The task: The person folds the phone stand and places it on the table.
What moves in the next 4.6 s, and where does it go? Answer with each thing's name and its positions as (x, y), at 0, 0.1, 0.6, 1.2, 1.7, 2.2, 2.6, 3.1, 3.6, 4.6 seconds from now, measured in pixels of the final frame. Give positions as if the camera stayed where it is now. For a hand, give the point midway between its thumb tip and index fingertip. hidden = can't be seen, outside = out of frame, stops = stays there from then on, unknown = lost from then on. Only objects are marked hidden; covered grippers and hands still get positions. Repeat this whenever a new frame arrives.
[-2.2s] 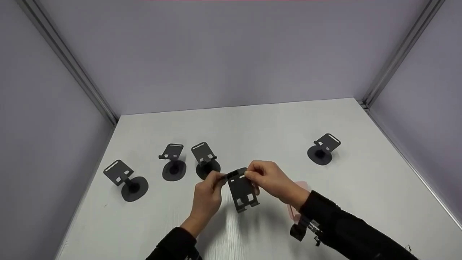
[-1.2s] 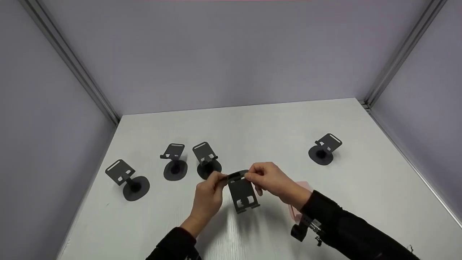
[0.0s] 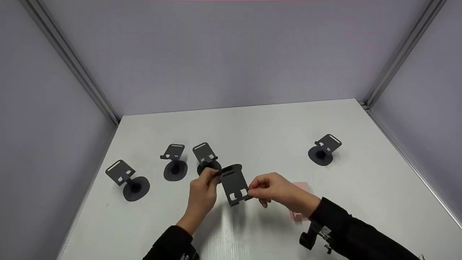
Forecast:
black folding phone stand: (234, 183) (234, 184) (235, 185) (235, 187) (235, 187) (236, 185) (237, 185) (238, 186) (240, 193) (250, 206)
left hand: (218, 175) (218, 176) (220, 177) (221, 179) (223, 181) (225, 182) (226, 184) (228, 186) (232, 190) (230, 198)
right hand: (248, 195) (247, 196) (248, 198) (249, 200) (248, 200) (249, 198) (250, 196) (251, 198) (252, 201) (259, 205)

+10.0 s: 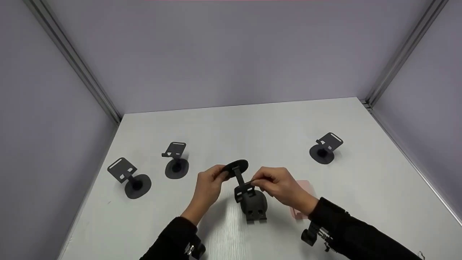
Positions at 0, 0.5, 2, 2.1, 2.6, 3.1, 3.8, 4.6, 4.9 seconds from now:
black folding phone stand: (240, 180) (240, 180) (243, 189) (243, 189) (244, 190) (245, 191) (244, 188) (238, 179) (238, 181)

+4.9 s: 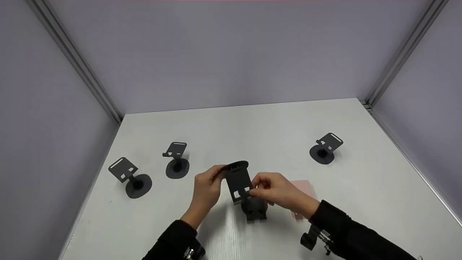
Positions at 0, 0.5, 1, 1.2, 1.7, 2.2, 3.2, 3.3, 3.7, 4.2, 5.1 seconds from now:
black folding phone stand: (239, 181) (239, 182) (239, 182) (239, 182) (239, 181) (239, 181) (238, 184) (237, 185) (230, 189) (221, 198) (218, 207)
left hand: (227, 170) (228, 171) (229, 173) (230, 173) (230, 173) (232, 175) (229, 177) (229, 177) (221, 181) (212, 189) (209, 199)
right hand: (251, 193) (252, 194) (252, 194) (252, 195) (250, 193) (251, 193) (249, 197) (249, 199) (251, 199) (261, 189) (293, 162)

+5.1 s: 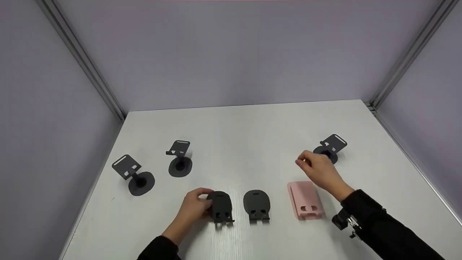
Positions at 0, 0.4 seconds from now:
right hand: (297, 163) (326, 149)

